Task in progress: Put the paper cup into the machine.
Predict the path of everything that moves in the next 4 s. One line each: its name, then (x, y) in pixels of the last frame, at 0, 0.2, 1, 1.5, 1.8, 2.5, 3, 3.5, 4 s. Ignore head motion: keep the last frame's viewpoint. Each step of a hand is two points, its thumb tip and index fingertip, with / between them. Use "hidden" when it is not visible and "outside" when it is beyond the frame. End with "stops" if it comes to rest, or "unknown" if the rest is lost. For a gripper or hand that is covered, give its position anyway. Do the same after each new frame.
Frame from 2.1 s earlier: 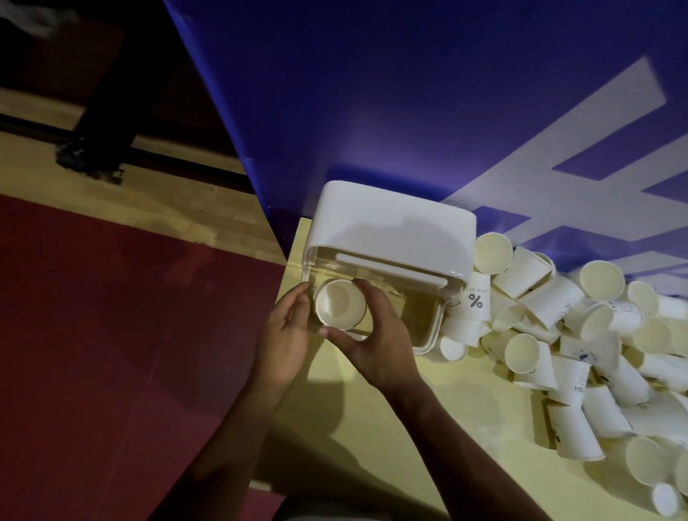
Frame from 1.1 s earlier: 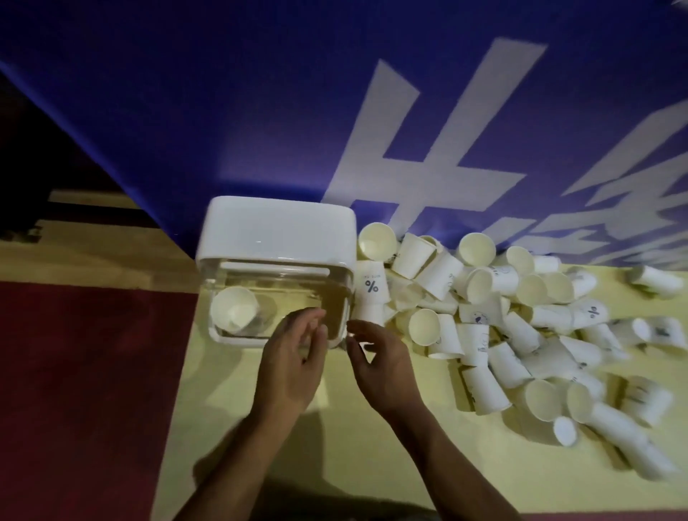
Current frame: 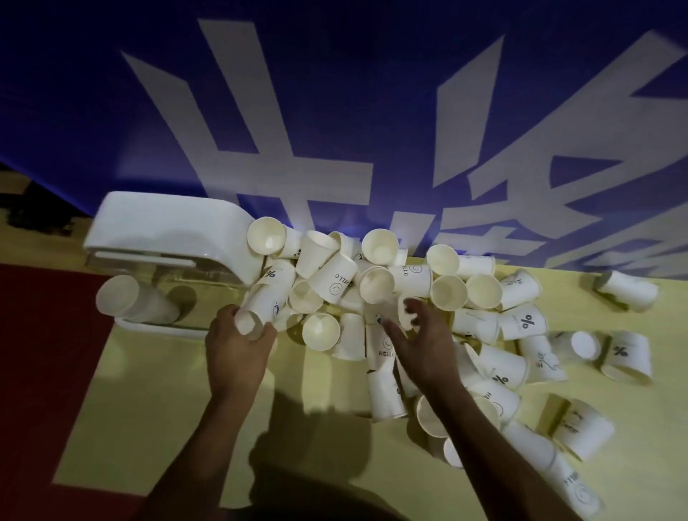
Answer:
white paper cup with blue print: (261, 306) (276, 317) (280, 336) (180, 340) (93, 328) (130, 298) hidden hidden hidden
white paper cup with small logo: (391, 312) (395, 305) (407, 310) (285, 317) (181, 314) (138, 296) (117, 299) (136, 296) (132, 298)
left hand: (273, 327)/(244, 316) (288, 335)/(258, 313) (293, 347)/(266, 319) (188, 350)/(157, 322) (96, 339)/(66, 310) (134, 315)/(117, 281) (76, 294)/(85, 274) (98, 296)/(109, 275) (100, 298)/(111, 275)
right hand: (384, 320)/(403, 302) (380, 318)/(408, 282) (397, 316)/(425, 287) (241, 334)/(283, 289) (118, 331)/(156, 287) (72, 312)/(108, 269) (55, 320)/(92, 270) (90, 310)/(119, 270) (94, 309)/(120, 271)

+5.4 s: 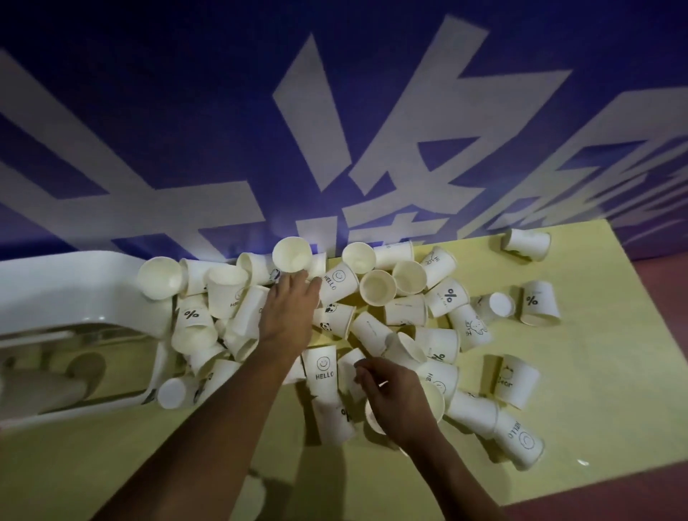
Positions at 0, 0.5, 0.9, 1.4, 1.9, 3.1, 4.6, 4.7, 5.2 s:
white paper cup: (292, 256) (298, 335) (244, 377) (83, 420) (55, 383) (73, 390) hidden hidden hidden
white paper cup with dark print: (377, 288) (373, 286) (373, 283) (238, 334) (132, 371) (95, 373) (102, 380) stops
left hand: (304, 318)/(315, 279) (314, 353)/(295, 306) (265, 388)/(243, 341) (102, 425)/(81, 372) (87, 395)/(51, 353) (72, 392)/(73, 367) outside/(7, 430) outside outside
right hand: (364, 370)/(354, 375) (364, 302)/(376, 260) (356, 305)/(376, 261) (194, 362)/(242, 305) (80, 405)/(128, 338) (36, 414)/(77, 350) (34, 421)/(78, 366) outside/(45, 371) outside/(22, 372)

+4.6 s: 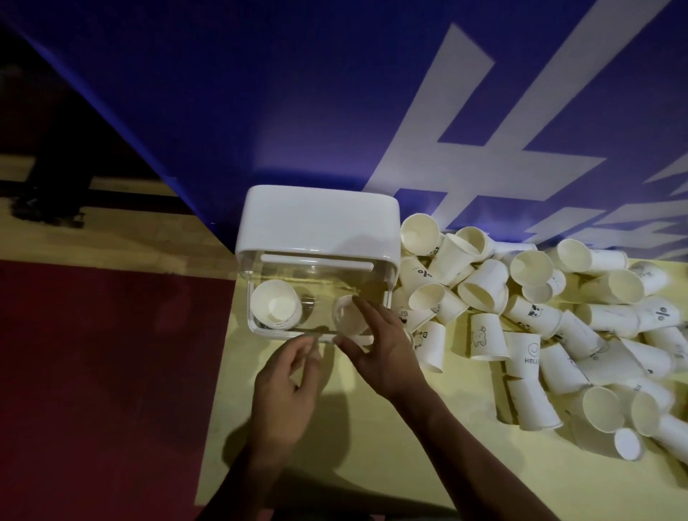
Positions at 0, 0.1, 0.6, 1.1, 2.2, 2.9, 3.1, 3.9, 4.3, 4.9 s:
white paper cup with small logo: (275, 304) (275, 304) (275, 303) (286, 274) hidden hidden hidden hidden hidden hidden
white paper cup: (420, 234) (420, 234) (420, 234) (420, 234) (420, 234) hidden hidden (507, 325) (473, 332) (284, 314)
white paper cup: (531, 269) (531, 269) (531, 269) (531, 269) (531, 269) (531, 269) (531, 269) (534, 269) (550, 291) (384, 330)
left hand: (313, 356)/(315, 338) (279, 354)/(279, 345) (254, 293)/(269, 296) (264, 271)/(285, 279) (278, 305)/(290, 299) (431, 265)/(439, 213) (425, 258)/(437, 224) (527, 340)/(490, 298) (491, 350)/(461, 305) (303, 332)/(276, 291)
right hand: (334, 336)/(356, 297) (310, 337)/(332, 295) (266, 333)/(291, 290) (274, 293)/(294, 283) (310, 316)/(323, 296) (544, 358)/(541, 349) (588, 354)/(580, 344) (532, 290)/(541, 249) (548, 311)/(570, 270) (375, 355)/(402, 308)

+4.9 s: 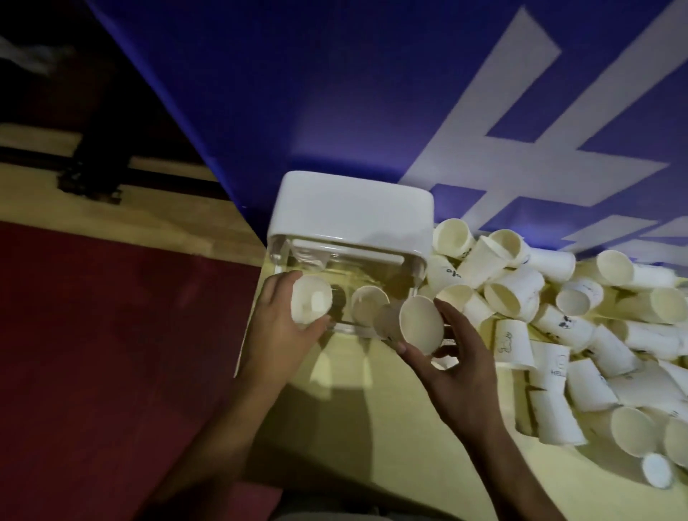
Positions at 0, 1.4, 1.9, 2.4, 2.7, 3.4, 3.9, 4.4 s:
white paper cup: (411, 324) (314, 297) stops
white HELLO paper cup: (514, 291) (514, 291) (514, 291) (514, 291) (514, 291) (531, 291) (540, 285) (570, 301)
left hand: (327, 320)/(303, 276) (301, 298)/(309, 280) (305, 301)/(307, 282) (342, 313)/(335, 293) (480, 336)/(470, 300) (551, 327)/(512, 284) (569, 303)/(527, 279) (602, 327)/(559, 285)
right hand: (400, 348)/(431, 304) (304, 310)/(319, 269) (308, 312)/(314, 269) (379, 339)/(382, 319) (480, 391)/(481, 373) outside outside (659, 319)/outside

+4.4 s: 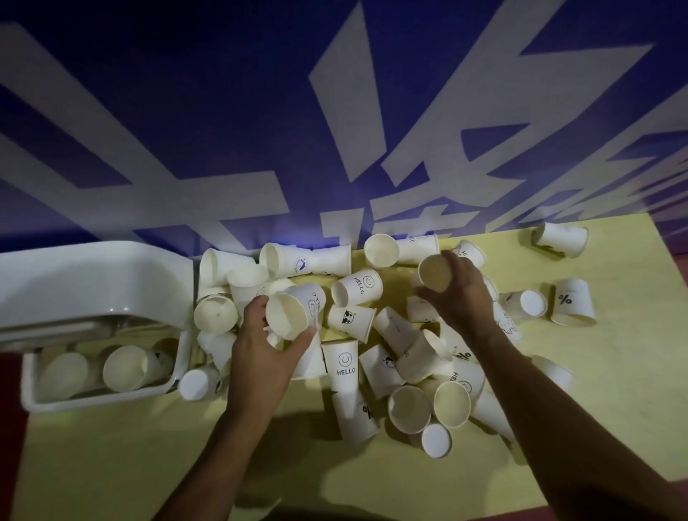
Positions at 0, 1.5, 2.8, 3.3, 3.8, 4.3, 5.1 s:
white HELLO paper cup: (295, 309) (49, 380) hidden hidden hidden hidden hidden
white paper cup with dark print: (434, 273) (87, 371) (72, 373) (66, 376) stops
white HELLO paper cup: (357, 288) (357, 288) (357, 288) (357, 288) (365, 286) (366, 286) (324, 319)
white paper cup: (424, 357) (424, 357) (424, 357) (424, 357) (424, 357) (424, 357) (427, 341)
left hand: (315, 330)/(273, 298) (60, 398)/(38, 360) (13, 391)/(19, 368) (218, 358)/(215, 324) (379, 307)/(360, 271) (379, 292)/(362, 268) (338, 336)/(310, 292)
right hand: (414, 292)/(443, 255) outside/(41, 359) (17, 412)/(47, 355) (253, 406)/(252, 391) (420, 387)/(415, 378) (459, 325)/(468, 301) (418, 358)/(440, 320)

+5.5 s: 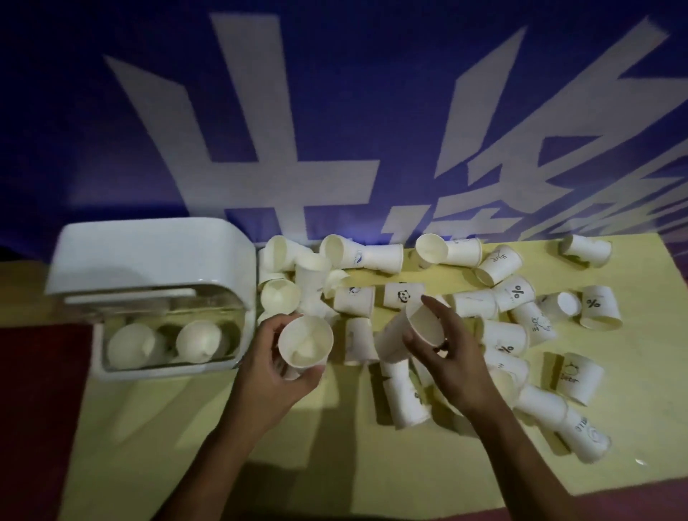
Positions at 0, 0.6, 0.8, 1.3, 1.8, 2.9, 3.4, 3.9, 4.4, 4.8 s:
white HELLO paper cup: (305, 343) (103, 357) (93, 349) (134, 348) hidden hidden hidden hidden hidden hidden
white paper cup: (410, 330) (186, 355) (163, 350) (132, 345) (114, 346) (129, 348) stops
white HELLO paper cup: (394, 368) (394, 368) (394, 368) (394, 368) (394, 368) (394, 368) (394, 368) (391, 348) (414, 347) (393, 338)
white paper cup with blue logo: (474, 304) (474, 304) (474, 304) (474, 304) (474, 304) (474, 304) (474, 304) (474, 304) (468, 293) (491, 273)
left hand: (324, 371)/(298, 325) (104, 381)/(76, 336) (99, 370)/(65, 332) (138, 369)/(116, 332) (99, 361)/(97, 330) (170, 357)/(169, 333) (348, 350)/(382, 334) (397, 366)/(395, 326) (439, 368)/(415, 321) (419, 363)/(395, 317)
right hand: (405, 330)/(421, 297) (166, 376)/(201, 319) (136, 371)/(172, 316) (98, 381)/(140, 320) (82, 381)/(119, 321) (219, 385)/(224, 367) (398, 414)/(396, 405) (530, 362)/(536, 348) (483, 303)/(483, 269) (492, 300)/(512, 267)

